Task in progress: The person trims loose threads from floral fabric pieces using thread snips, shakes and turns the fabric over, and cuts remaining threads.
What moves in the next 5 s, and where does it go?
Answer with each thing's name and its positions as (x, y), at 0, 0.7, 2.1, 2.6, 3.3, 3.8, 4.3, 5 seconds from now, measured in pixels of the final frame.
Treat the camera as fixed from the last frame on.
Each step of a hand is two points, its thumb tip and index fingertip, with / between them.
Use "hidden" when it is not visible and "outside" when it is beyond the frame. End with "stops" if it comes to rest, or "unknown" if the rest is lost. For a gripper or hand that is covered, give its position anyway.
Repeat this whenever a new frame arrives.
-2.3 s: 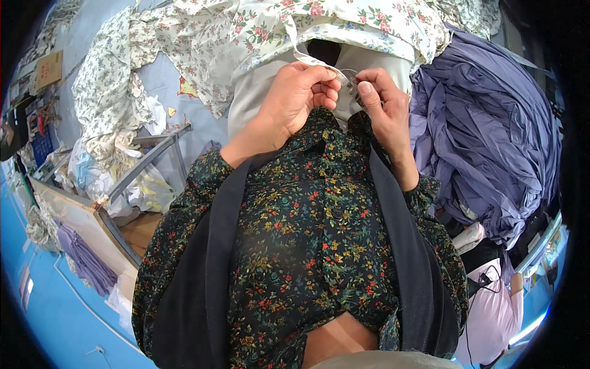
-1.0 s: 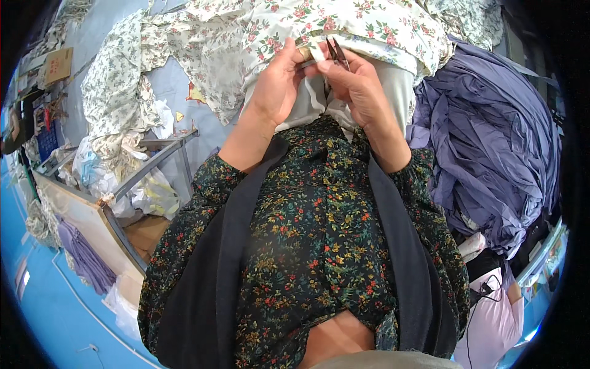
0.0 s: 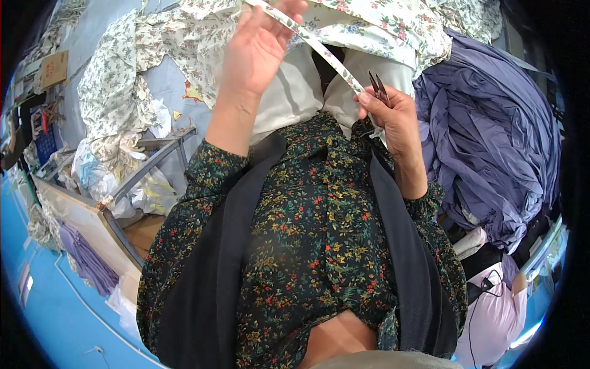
black thread snips: (380, 90) (367, 77) (360, 73) (351, 76) (353, 87) (354, 89) (359, 71) (356, 85)
white floral fabric with ties: (343, 20) (340, 27) (332, 27) stops
left hand: (257, 6)/outside (337, 72)/(335, 74) (326, 73)/(323, 78) (326, 72)/(323, 78) (320, 65)/(318, 72) (321, 67)/(319, 74) (329, 75)/(335, 71) (337, 83)/(337, 78)
right hand: (362, 95)/(358, 93) (361, 84)/(355, 85) (355, 85)/(353, 86) (343, 85)/(342, 85) (357, 86)/(357, 89) (358, 82)/(355, 91) (348, 82)/(348, 90) (345, 89)/(346, 93)

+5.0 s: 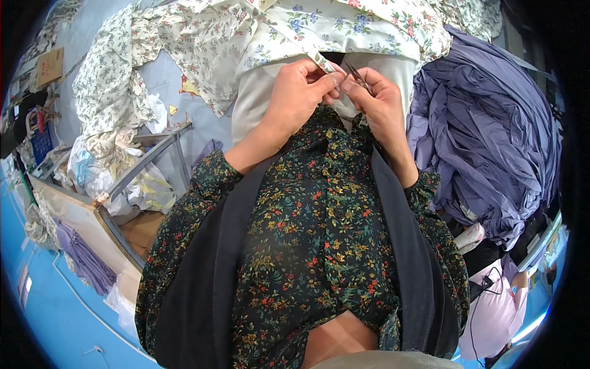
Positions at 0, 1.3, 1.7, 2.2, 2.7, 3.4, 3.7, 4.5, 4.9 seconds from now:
black thread snips: (360, 79) (355, 71) (351, 30) (354, 85) (369, 126) (324, 73) (327, 78) (326, 50) (328, 57)
white floral fabric with ties: (334, 20) (299, 3) outside (318, 7) (326, 20) (313, 23) (310, 23) (306, 10) (306, 9)
left hand: (340, 76)/(340, 71) outside (273, 14)/(266, 20) (255, 12)/(257, 20) (305, 61)/(312, 76) (305, 66)/(306, 72) (305, 67)/(307, 73) (294, 44)/(298, 43) (295, 46)/(300, 42)
right hand: (349, 82)/(349, 87) (345, 76)/(338, 77) (337, 35)/(338, 19) (339, 99)/(334, 109) (367, 149)/(369, 151) (325, 65)/(335, 63) (330, 67)/(338, 67) (328, 57)/(333, 50) (325, 64)/(332, 57)

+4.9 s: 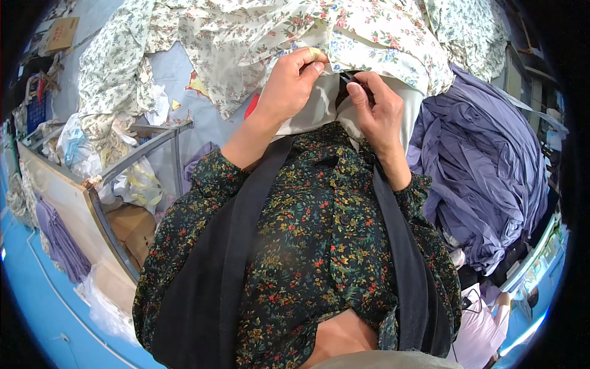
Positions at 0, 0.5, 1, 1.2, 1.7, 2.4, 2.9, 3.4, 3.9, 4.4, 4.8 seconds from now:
black thread snips: (351, 80) (354, 79) (349, 82) (356, 78) (353, 78) (352, 75) (374, 85) (370, 77) (355, 83) (368, 89) (346, 82)
left hand: (323, 65)/(327, 62) (324, 66)/(330, 64) (325, 69)/(331, 68) (324, 69)/(331, 67) (325, 71)/(330, 70) (321, 79)/(329, 76) (326, 77)/(331, 71) (329, 76)/(332, 72) (327, 75)/(330, 73) (324, 78)/(336, 78) (330, 86)/(336, 82)
right hand: (348, 86)/(355, 81) (352, 81)/(358, 78) (348, 82)/(354, 80) (354, 80)/(359, 78) (351, 81)/(359, 78) (349, 75)/(353, 68) (357, 84)/(358, 82) (358, 83)/(357, 82) (354, 86)/(363, 81) (357, 89)/(367, 87) (349, 86)/(352, 72)

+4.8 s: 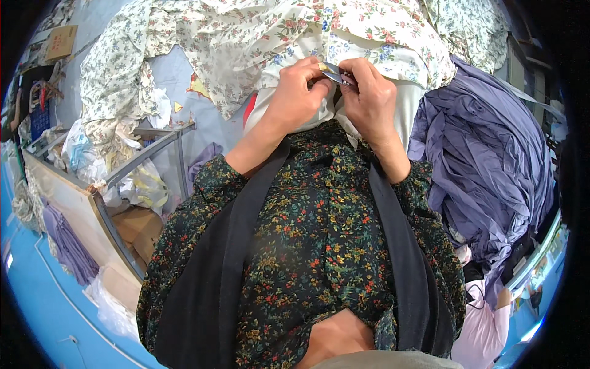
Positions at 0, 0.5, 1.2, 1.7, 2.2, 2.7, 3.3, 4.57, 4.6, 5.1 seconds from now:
black thread snips: (342, 77) (360, 74) (352, 74) (356, 73) (367, 68) (374, 90) (362, 77) (350, 75) (353, 75) (362, 84)
left hand: (326, 82)/(332, 78) (333, 77)/(335, 74) (333, 76)/(333, 74) (332, 76)/(334, 75) (334, 75)/(338, 74) (331, 71)/(334, 71) (334, 72)/(333, 72) (333, 74)/(331, 73) (332, 73)/(331, 72) (333, 66)/(333, 68)
right hand: (346, 81)/(347, 68) (353, 78)/(359, 71) (352, 79)/(357, 66) (354, 78)/(360, 68) (367, 76)/(364, 63) (356, 90)/(358, 86) (347, 78)/(350, 77) (347, 80)/(352, 72) (349, 80)/(353, 74) (356, 85)/(356, 89)

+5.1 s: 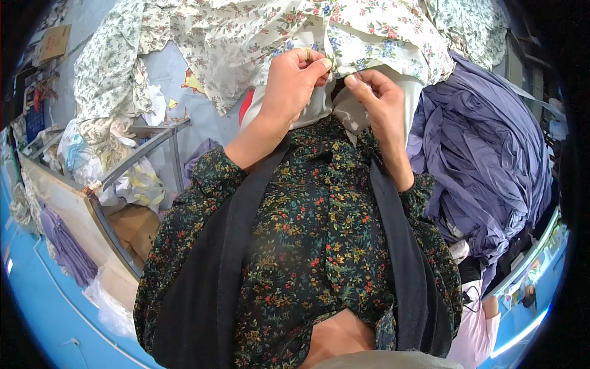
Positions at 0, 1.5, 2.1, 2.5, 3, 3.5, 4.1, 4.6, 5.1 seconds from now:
black thread snips: (360, 80) (363, 75) (362, 80) (370, 82) (369, 87) (362, 85) (373, 85) (373, 76) (395, 82)
white floral fabric with ties: (336, 28) (334, 29) (335, 27) (342, 41) stops
left hand: (331, 61)/(330, 64) (330, 61)/(328, 62) (326, 62)/(325, 62) (323, 125)/(329, 134) (340, 89)/(336, 96) stops
right hand: (354, 81)/(354, 85) (354, 78)/(360, 74) (350, 85)/(344, 90) (350, 92)/(347, 88) (357, 96)/(354, 98) (349, 95)/(348, 94) (359, 96)/(357, 95) (359, 90)/(359, 92) (382, 93)/(378, 101)

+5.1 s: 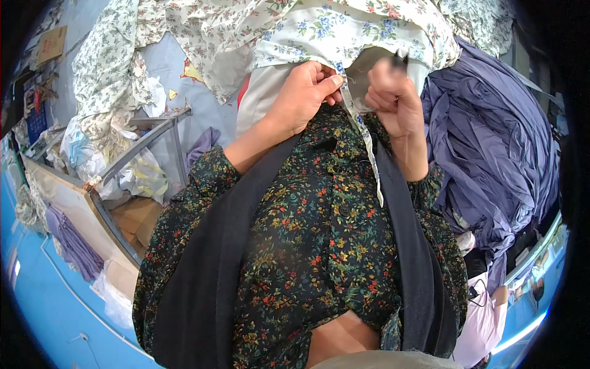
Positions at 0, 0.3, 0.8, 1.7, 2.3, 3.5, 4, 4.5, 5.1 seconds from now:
black thread snips: (399, 64) (365, 80) (360, 78) (372, 89) (389, 84) (380, 81) (390, 66) (382, 86) (383, 82)
white floral fabric with ties: (341, 26) (345, 25) (345, 26) (343, 14) (356, 16) stops
left hand: (343, 76)/(341, 82) (343, 73)/(349, 79) (343, 73)/(348, 80) (329, 46)/(333, 48) (359, 78)/(358, 77) (355, 73)/(355, 71) (360, 85)/(357, 87) (337, 56)/(335, 60) (356, 80)/(351, 83)
right hand: (385, 75)/(381, 84) (373, 81)/(370, 80) (364, 76)/(363, 79) (361, 88)/(359, 84) (380, 84)/(375, 81) (379, 82)/(377, 83) (388, 78)/(382, 79) (371, 91)/(366, 87) (368, 78)/(365, 77)

